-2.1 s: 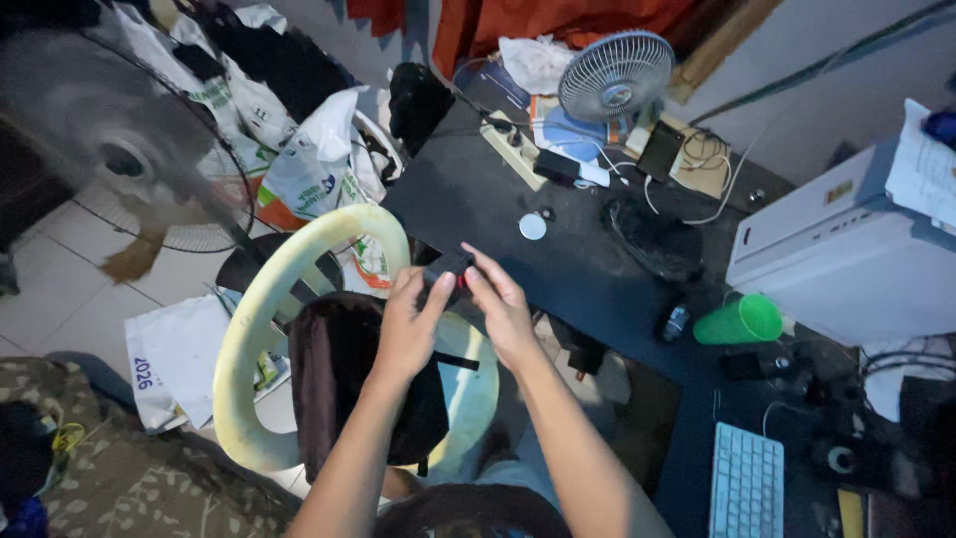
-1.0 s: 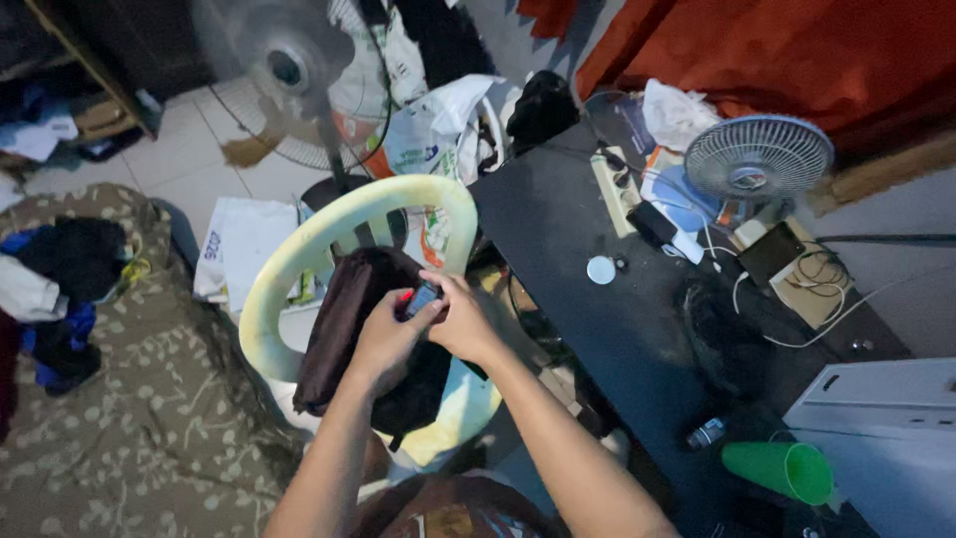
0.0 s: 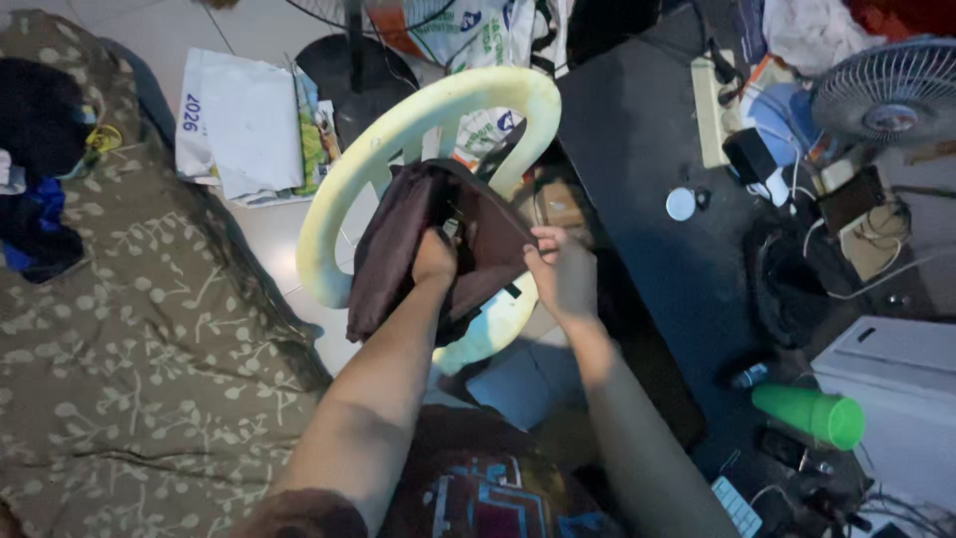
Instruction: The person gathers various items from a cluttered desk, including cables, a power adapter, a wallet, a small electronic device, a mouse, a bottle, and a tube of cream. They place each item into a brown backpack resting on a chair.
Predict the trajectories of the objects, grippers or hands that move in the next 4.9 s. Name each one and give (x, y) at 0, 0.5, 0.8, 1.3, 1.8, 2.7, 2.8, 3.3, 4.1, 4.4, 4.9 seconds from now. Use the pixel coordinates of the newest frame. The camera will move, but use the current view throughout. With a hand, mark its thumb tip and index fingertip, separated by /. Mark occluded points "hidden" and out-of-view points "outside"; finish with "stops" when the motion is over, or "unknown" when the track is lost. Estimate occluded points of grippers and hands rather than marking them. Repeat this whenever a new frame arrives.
black roll-on deodorant bottle: (748, 375) (748, 375) (748, 375) (748, 375) (748, 375) (768, 356) (763, 356) (802, 307) (689, 286) (588, 262) (466, 257)
left hand: (453, 234)/(443, 235) (515, 234)/(514, 228) (574, 218)/(572, 211) (687, 255)/(685, 253) (735, 301)/(729, 301) (818, 358)/(815, 353) (822, 357)/(816, 352) (883, 350)/(902, 295) (729, 324)/(735, 294) (589, 272)/(586, 269) (451, 279)/(459, 252)
right hand: (526, 249)/(537, 228) (532, 236)/(543, 226) (579, 248)/(583, 232) (691, 299)/(696, 287) (728, 341)/(731, 331) (778, 361)/(792, 381) (780, 361)/(786, 380) (864, 352)/(844, 328) (772, 307)/(749, 274) (659, 266)/(628, 245) (462, 284)/(473, 252)

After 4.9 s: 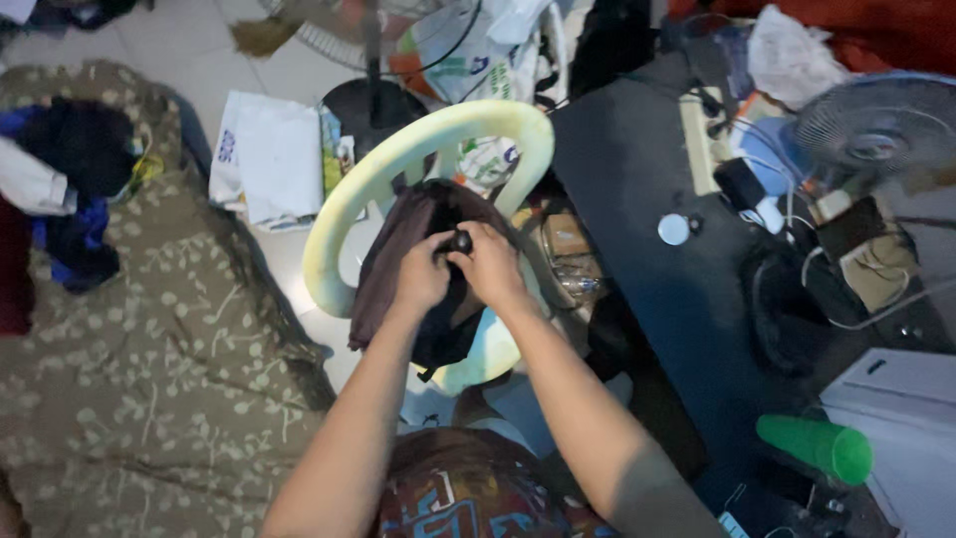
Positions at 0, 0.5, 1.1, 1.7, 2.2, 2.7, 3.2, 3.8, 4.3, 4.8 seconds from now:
square black perfume bottle: (792, 487) (792, 487) (792, 487) (792, 487) (792, 487) (792, 487) (794, 469) (829, 457) (744, 307) (647, 257)
brown backpack: (423, 276) (429, 266) (462, 203) stops
left hand: (442, 256)/(451, 231) (444, 259)/(452, 233) (475, 231)/(475, 218) (760, 298)/(757, 291) (876, 443)/(883, 436) (869, 506)/(893, 492) (851, 518)/(887, 496) (906, 518)/(942, 482) (804, 369)/(798, 322) (679, 307)/(666, 242)
right hand: (450, 258)/(462, 228) (459, 246)/(463, 219) (489, 244)/(491, 224) (750, 305)/(765, 297) (860, 441)/(880, 454) (862, 504)/(891, 537) (841, 489)/(881, 511) (885, 510)/(905, 501) (820, 352)/(830, 319) (692, 276)/(710, 235)

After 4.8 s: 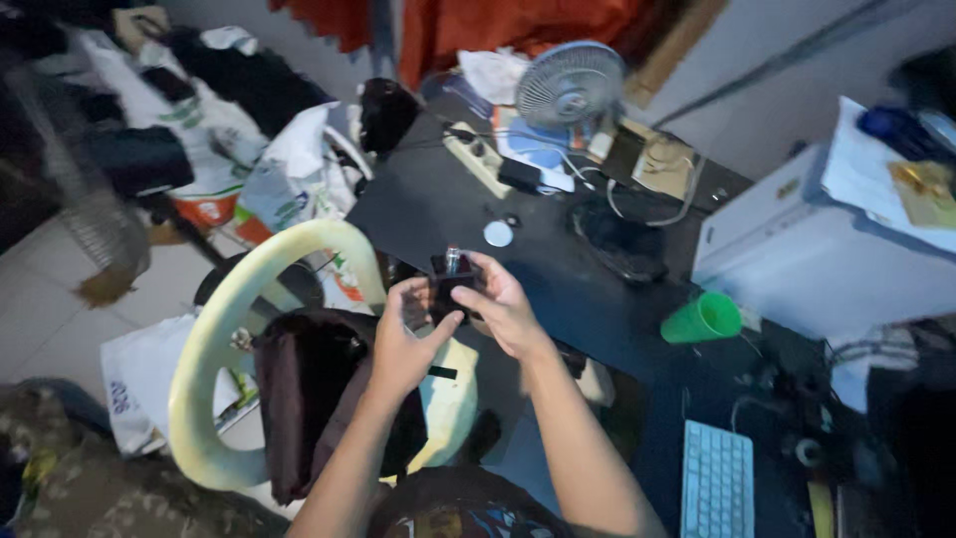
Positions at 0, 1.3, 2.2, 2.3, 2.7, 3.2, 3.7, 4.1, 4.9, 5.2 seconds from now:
square black perfume bottle: (451, 291) (302, 398) hidden hidden hidden hidden hidden hidden hidden hidden
small dark spray bottle with label: (752, 367) (752, 367) (752, 367) (752, 367) (752, 367) (752, 367) (752, 367) (752, 367) (749, 397) (744, 390)
brown backpack: (326, 400) (243, 424) (220, 438) (224, 440) (257, 427) (309, 348) stops
left hand: (462, 320)/(425, 280) (301, 410)/(259, 413) (316, 411)/(306, 411) (318, 409)/(311, 407) (231, 420)/(218, 417) (309, 360)/(306, 348) (505, 334)/(504, 321) (696, 393)/(693, 381) (775, 415)/(779, 403) (779, 409)/(785, 399)
right hand: (456, 292)/(456, 254) (323, 376)/(305, 345) (287, 379)/(271, 363) (290, 378)/(275, 361) (329, 365)/(293, 350) (353, 371)/(350, 344) (562, 369)/(573, 351) (700, 419)/(727, 411) (769, 389)/(772, 409) (763, 400)/(747, 397)

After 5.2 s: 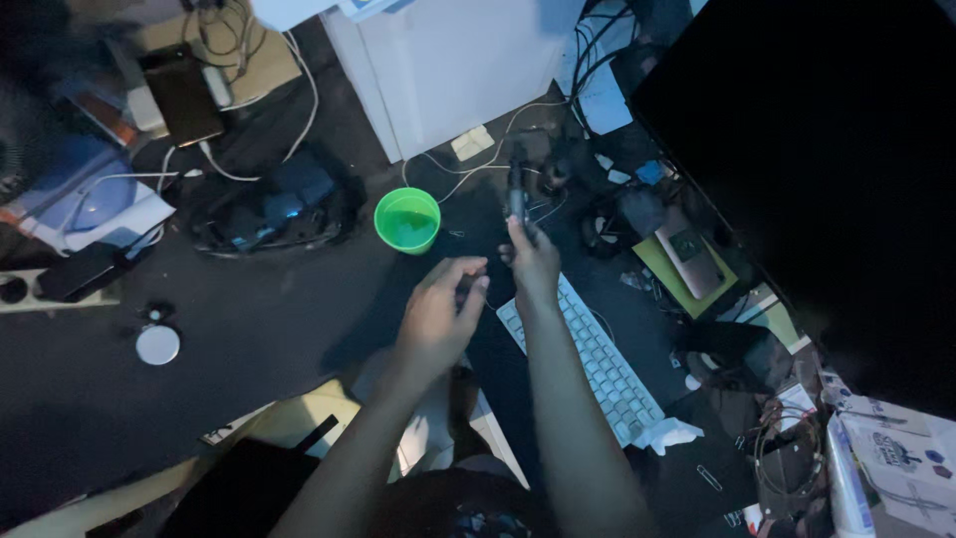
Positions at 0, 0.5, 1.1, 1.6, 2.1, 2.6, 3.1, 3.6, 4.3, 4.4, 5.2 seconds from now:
small dark spray bottle with label: (517, 199) (472, 254) (309, 339) (182, 481) outside outside outside outside hidden hidden hidden
brown backpack: (243, 490) (243, 490) (243, 490) (243, 490) (243, 490) (243, 490) (243, 490) (310, 485) (291, 504) (289, 506) (243, 534)
left hand: (484, 281)/(485, 259) (445, 307)/(425, 259) (305, 407)/(249, 375) outside outside outside outside outside outside outside outside
right hand: (514, 221)/(507, 225) (493, 280)/(451, 271) (327, 367)/(285, 363) (189, 519)/(173, 477) outside outside outside outside outside outside outside

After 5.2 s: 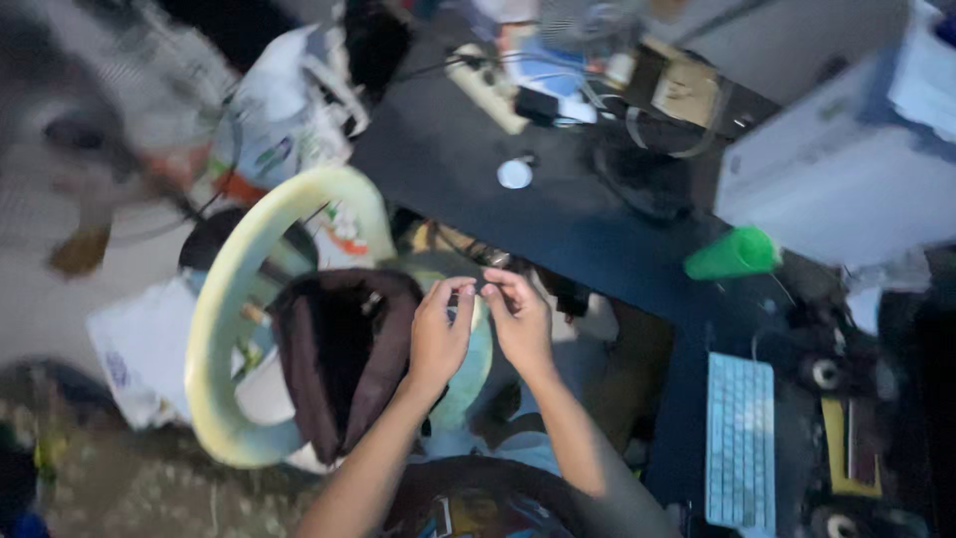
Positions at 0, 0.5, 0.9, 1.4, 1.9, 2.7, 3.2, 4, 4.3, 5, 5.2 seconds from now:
black pump spray bottle: (885, 318) (885, 318) (885, 318) (873, 334) (940, 339) (638, 232) (405, 292) (331, 320) (299, 345) (329, 332) hidden
left hand: (470, 291)/(471, 284) (690, 266)/(689, 264) (873, 336)/(877, 328) (875, 339)/(902, 316) outside/(950, 318) (626, 235)/(631, 200) (369, 301)/(373, 270) (212, 339)/(241, 316) (307, 341)/(282, 328) (319, 334)/(317, 323) (323, 330)/(319, 327)
right hand: (489, 289)/(488, 274) (703, 301)/(704, 292) (836, 337)/(857, 340) (878, 355)/(858, 340) (903, 339)/(946, 342) (670, 235)/(613, 232) (426, 307)/(408, 261) (315, 341)/(318, 317) (323, 351)/(307, 328) (342, 341)/(332, 327) (334, 336)/(327, 325)

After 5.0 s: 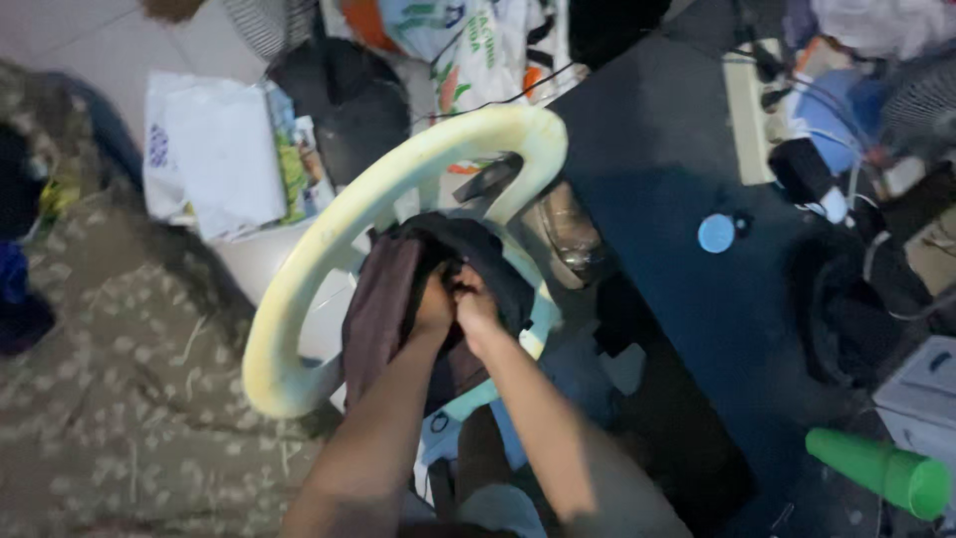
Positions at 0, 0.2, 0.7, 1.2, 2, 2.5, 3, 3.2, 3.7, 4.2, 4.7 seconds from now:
brown backpack: (426, 311) (423, 304) (406, 259) (406, 259) (406, 259) hidden hidden hidden hidden hidden hidden
left hand: (443, 275)/(445, 260) (449, 274)/(443, 264) (511, 298)/(505, 268) (757, 450)/(749, 436) outside outside outside outside outside outside outside
right hand: (458, 294)/(454, 270) (455, 285)/(451, 266) (532, 295)/(520, 276) (786, 478)/(786, 445) outside outside outside outside outside outside outside

